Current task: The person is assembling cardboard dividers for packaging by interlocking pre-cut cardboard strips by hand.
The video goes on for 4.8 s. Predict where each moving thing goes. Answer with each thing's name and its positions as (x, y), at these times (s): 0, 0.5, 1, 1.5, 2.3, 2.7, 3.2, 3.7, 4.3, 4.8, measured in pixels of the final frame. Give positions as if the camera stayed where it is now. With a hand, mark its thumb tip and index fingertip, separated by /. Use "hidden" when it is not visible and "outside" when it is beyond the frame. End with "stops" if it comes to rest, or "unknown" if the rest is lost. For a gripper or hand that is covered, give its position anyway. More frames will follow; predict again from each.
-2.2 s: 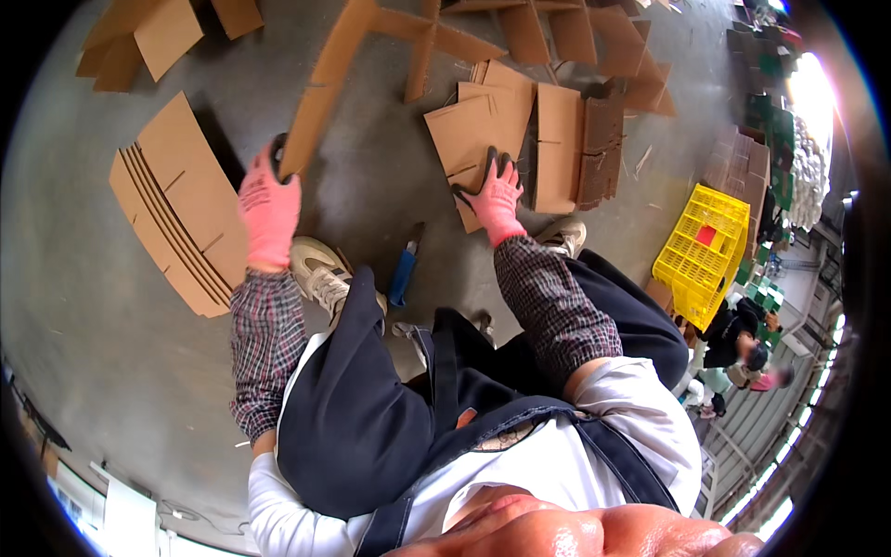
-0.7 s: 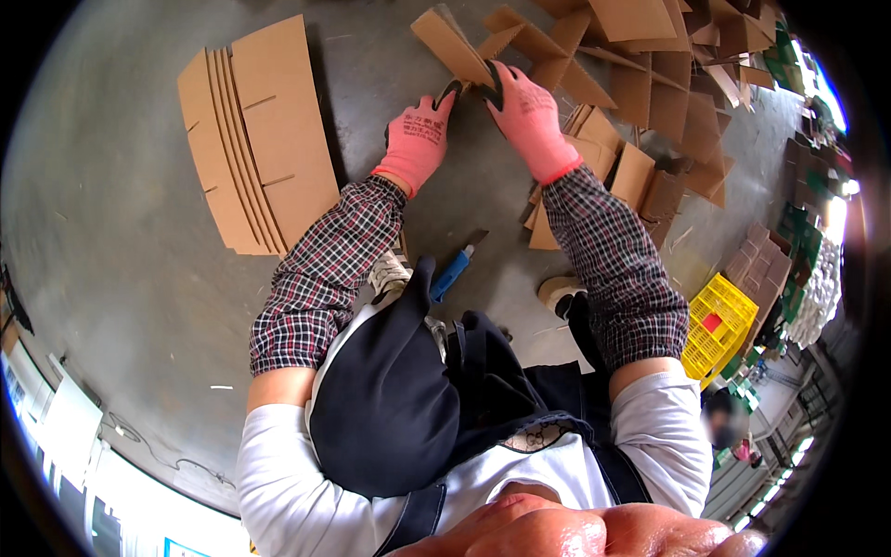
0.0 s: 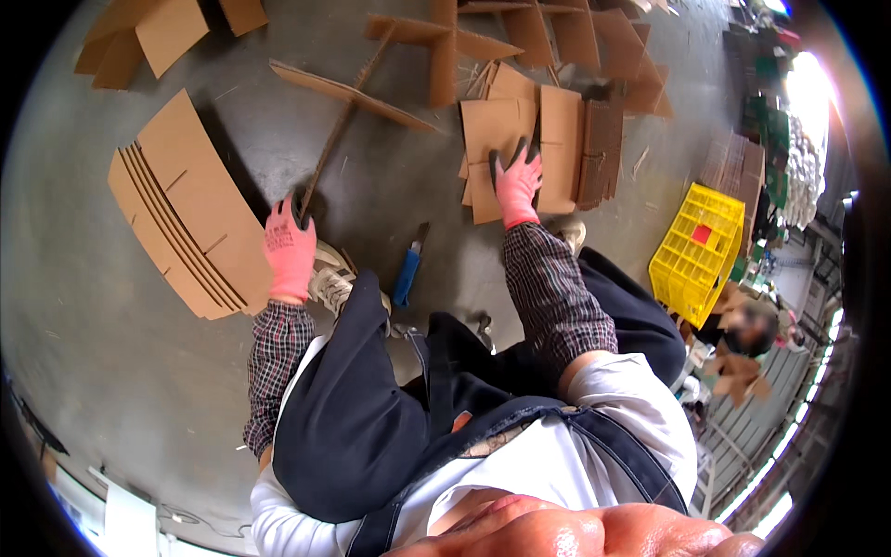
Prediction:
long slotted cardboard strip: (344, 117) (341, 100) (348, 103) (366, 101) hidden hidden hidden hidden hidden hidden
short slotted cardboard strip: (355, 96) (352, 75) (358, 76) (374, 85) hidden hidden hidden hidden hidden hidden
short slotted cardboard strip: (493, 148) (528, 136) (269, 169) (292, 159) hidden hidden hidden hidden hidden hidden
long slotted cardboard strip: (206, 195) (206, 195) (206, 195) (206, 195) (206, 195) (214, 219) (212, 240) (289, 129) (332, 102) (333, 136)
short slotted cardboard strip: hidden hidden (508, 136) (508, 136) (508, 136) (503, 127) (529, 120) (440, 131) (281, 106) (312, 128)
left hand: (312, 216)/(290, 189) (304, 208)/(287, 180) (319, 202)/(311, 175) (331, 209)/(314, 175) (266, 198)/(219, 180) (263, 256)/(226, 240) (230, 249)/(177, 246) (289, 161)/(278, 138) (314, 150)/(310, 131) (326, 184)/(301, 149)
right hand: (479, 161)/(510, 139) (522, 170)/(535, 152) (358, 180)/(327, 156) (364, 177)/(340, 155) (444, 168)/(449, 141) (499, 152)/(529, 135) (519, 147)/(545, 124) (452, 180)/(468, 136) (339, 133)/(312, 105) (372, 160)/(373, 109)

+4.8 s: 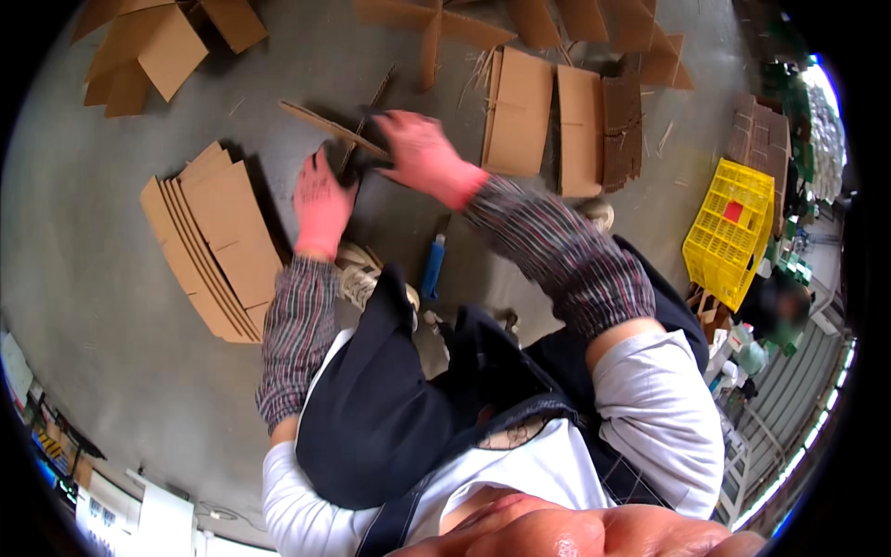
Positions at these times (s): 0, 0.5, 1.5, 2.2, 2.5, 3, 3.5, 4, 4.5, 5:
long slotted cardboard strip: (358, 136) (360, 141) (390, 97) hidden hidden hidden hidden hidden hidden hidden
short slotted cardboard strip: (337, 130) (371, 117) (434, 15) hidden hidden hidden hidden hidden hidden hidden
short slotted cardboard strip: (519, 111) (544, 122) (380, 102) hidden hidden hidden hidden hidden hidden hidden
long slotted cardboard strip: (237, 240) (237, 240) (237, 240) (237, 240) (237, 240) (245, 237) (206, 227) (350, 154) (384, 139) (409, 126)
short slotted cardboard strip: hidden hidden (526, 124) (526, 112) (488, 124) (495, 159) (419, 153) (476, 134) (367, 120) (365, 124)
left hand: (354, 183)/(327, 150) (338, 225)/(320, 199) (345, 186)/(303, 153) unknown
right hand: (399, 158)/(397, 107) (550, 162)/(570, 146) (387, 213)/(377, 169) (530, 157)/(549, 134) (480, 177)/(505, 145) (507, 175)/(516, 157) (449, 159)/(453, 133) (505, 187)/(520, 148) (430, 177)/(424, 134) (425, 161)/(404, 126)

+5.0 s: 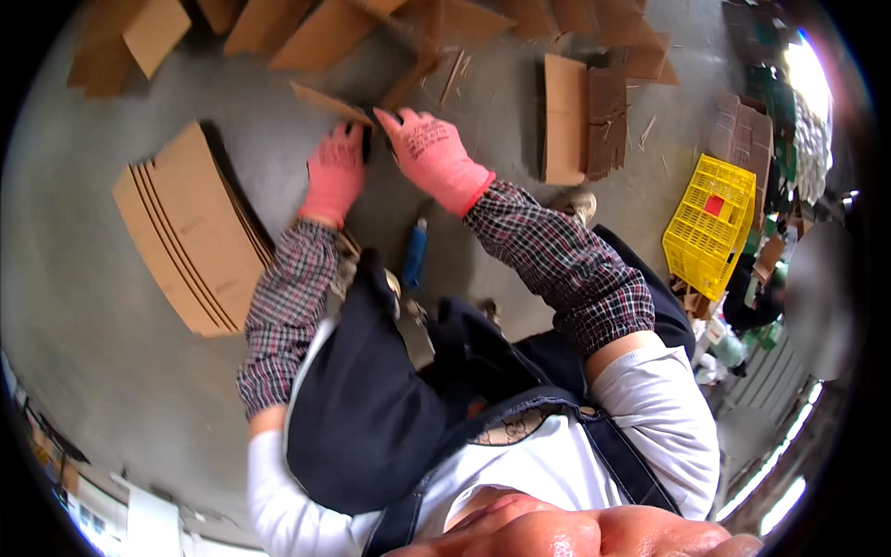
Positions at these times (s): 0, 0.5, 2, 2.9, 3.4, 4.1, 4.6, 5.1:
long slotted cardboard strip: (383, 111) (385, 106) (348, 145) stops
short slotted cardboard strip: (338, 107) (347, 118) (378, 134) stops
stack of short cardboard strips: (585, 121) (585, 121) (586, 120) (569, 114) (510, 138) (540, 157) stops
short slotted cardboard strip: hidden hidden hidden (577, 102) (521, 132) (554, 153) (701, 227) (660, 279)
thin cardboard sliver: hidden hidden hidden (571, 151) (571, 151) (571, 151) (562, 282) (523, 444)
left hand: (357, 150)/(358, 126) (358, 148)/(359, 132) (595, 130)/(580, 118) (539, 100)/(535, 115) (502, 140)/(513, 141) (512, 163)/(501, 123) (619, 239)/(625, 187) (487, 473)/(496, 471)
right hand: (399, 145)/(378, 110) (398, 147)/(384, 116) (607, 120)/(595, 116) (631, 111)/(612, 107) (544, 131)/(531, 124) (579, 157)/(577, 146) (709, 261)/(721, 239) (671, 301)/(687, 280)

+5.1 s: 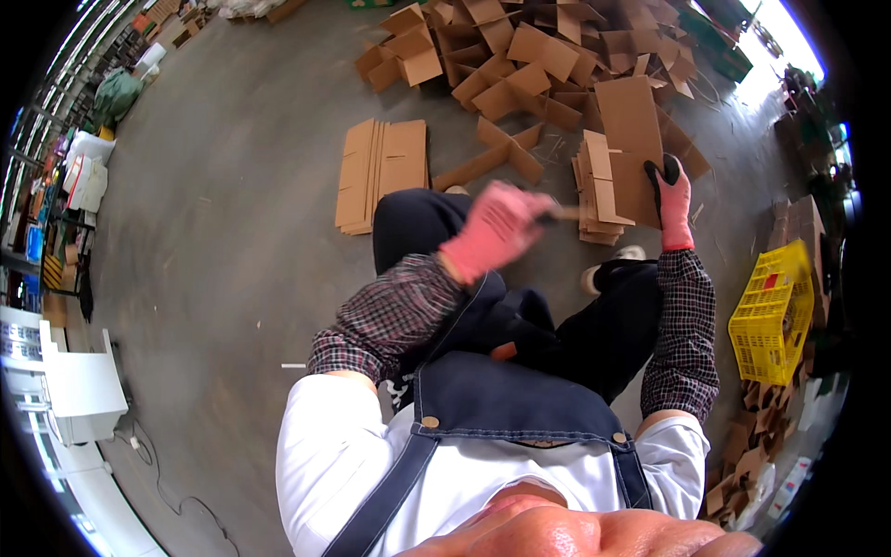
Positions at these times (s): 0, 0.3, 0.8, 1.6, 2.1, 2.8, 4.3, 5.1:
long slotted cardboard strip: (487, 160) (487, 160) (485, 160) (496, 162) (471, 173) (494, 163) hidden hidden
short slotted cardboard strip: (510, 148) (510, 148) (488, 138) (508, 152) (508, 148) (508, 150) hidden hidden
short slotted cardboard strip: (631, 146) (603, 138) (528, 147) (469, 199) (486, 161) (465, 163) hidden hidden
thin cardboard sliver: (562, 213) (338, 101) (448, 131) stops
long slotted cardboard strip: (404, 160) (404, 160) (404, 160) (404, 160) (404, 160) (404, 160) (397, 177) (501, 163)
short slotted cardboard strip: hidden hidden (599, 170) (599, 170) (599, 170) (599, 170) (547, 151) (521, 141)
left hand: (533, 215)/(539, 191) (347, 129)/(327, 121) (456, 181)/(454, 168) (460, 191)/(461, 177) (462, 185)/(464, 173) (463, 193)/(468, 179) (407, 195)/(373, 180) (486, 181)/(492, 168)
right hand: (649, 165)/(657, 156) (625, 157)/(633, 143) (542, 165)/(551, 138) (471, 209)/(483, 195) (484, 198)/(494, 176) (486, 185)/(489, 181) (559, 164)/(566, 155) (540, 170)/(549, 148)

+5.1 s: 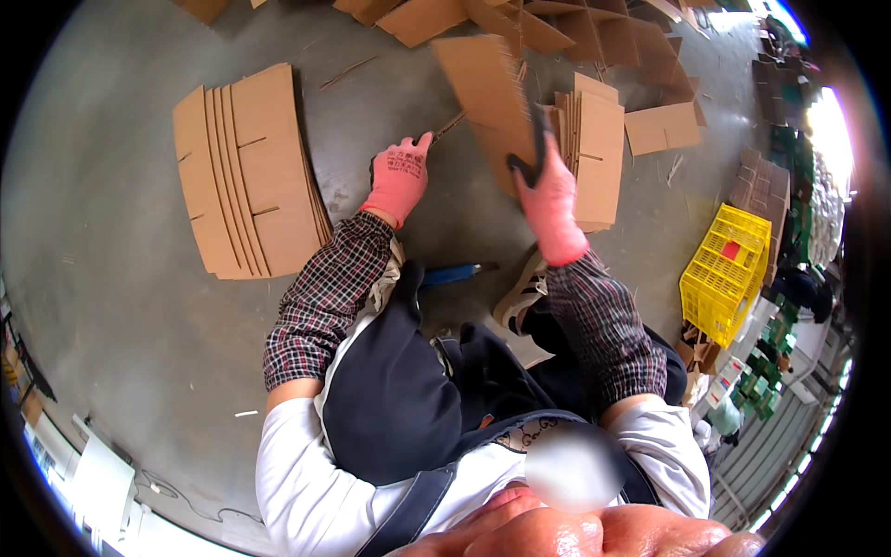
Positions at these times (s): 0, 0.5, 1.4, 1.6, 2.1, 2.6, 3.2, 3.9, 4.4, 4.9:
long slotted cardboard strip: (443, 131) (447, 132) (438, 139) (428, 152) (441, 144) (344, 6) hidden hidden hidden hidden
short slotted cardboard strip: (487, 111) (435, 116) (453, 122) (433, 94) (462, 122) outside hidden hidden hidden hidden
short slotted cardboard strip: (600, 157) (600, 157) (617, 151) (491, 116) (380, 156) (307, 85) hidden hidden hidden hidden
short slotted cardboard strip: (663, 128) (663, 128) (663, 128) (663, 128) (663, 128) (663, 128) (663, 128) (414, 103) (458, 175) (464, 190)
long slotted cardboard strip: (198, 181) (198, 181) (198, 181) (198, 181) (198, 181) (198, 181) (198, 181) (198, 181) (204, 167) (199, 199)
left hand: (419, 160)/(427, 135) (418, 165)/(429, 140) (397, 196)/(390, 169) (402, 201)/(392, 178) (399, 202)/(397, 182) (240, 138)/(218, 104) (332, 187)/(319, 143) (441, 174)/(424, 153) (232, 192)/(185, 205) (223, 242)/(194, 237)
right hand: (518, 169)/(537, 131) (473, 172)/(466, 134) (635, 171)/(648, 168) (526, 183)/(536, 146) (426, 198)/(409, 173) (608, 123)/(613, 93) (640, 150)/(639, 157) (480, 217)/(476, 152) (474, 186)/(467, 175) (481, 202)/(480, 189)

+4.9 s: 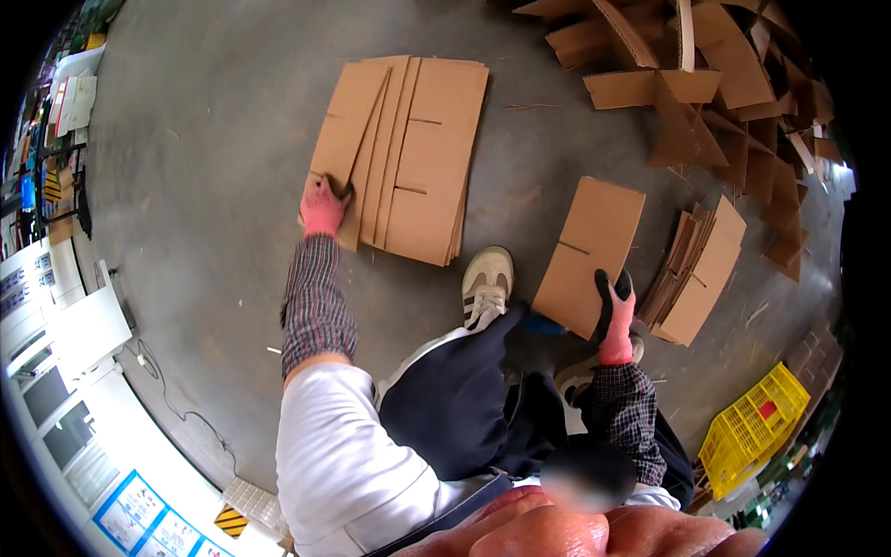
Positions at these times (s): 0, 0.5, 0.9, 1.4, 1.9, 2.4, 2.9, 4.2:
short slotted cardboard strip: (589, 255) (587, 257) (654, 227) (613, 213) (612, 205) (596, 199) (587, 178) (614, 246)
long slotted cardboard strip: (436, 160) (469, 161) (537, 200) (574, 217) (567, 228) (579, 226) (604, 212) (598, 245)
long slotted cardboard strip: (343, 146) (372, 170) stops
left hand: (348, 196)/(321, 177) (458, 222)/(436, 173) (537, 209)/(543, 175) (559, 226)/(568, 206) (586, 230)/(591, 223) (578, 231)/(582, 222) (575, 219)/(575, 212) (514, 266)/(521, 229)
right hand: (604, 275)/(606, 262) (601, 273)/(604, 262) (648, 274)/(683, 257) (617, 279)/(639, 253) (620, 261)/(638, 229) (615, 256)/(623, 220) (602, 245)/(609, 209) (709, 297)/(739, 306)

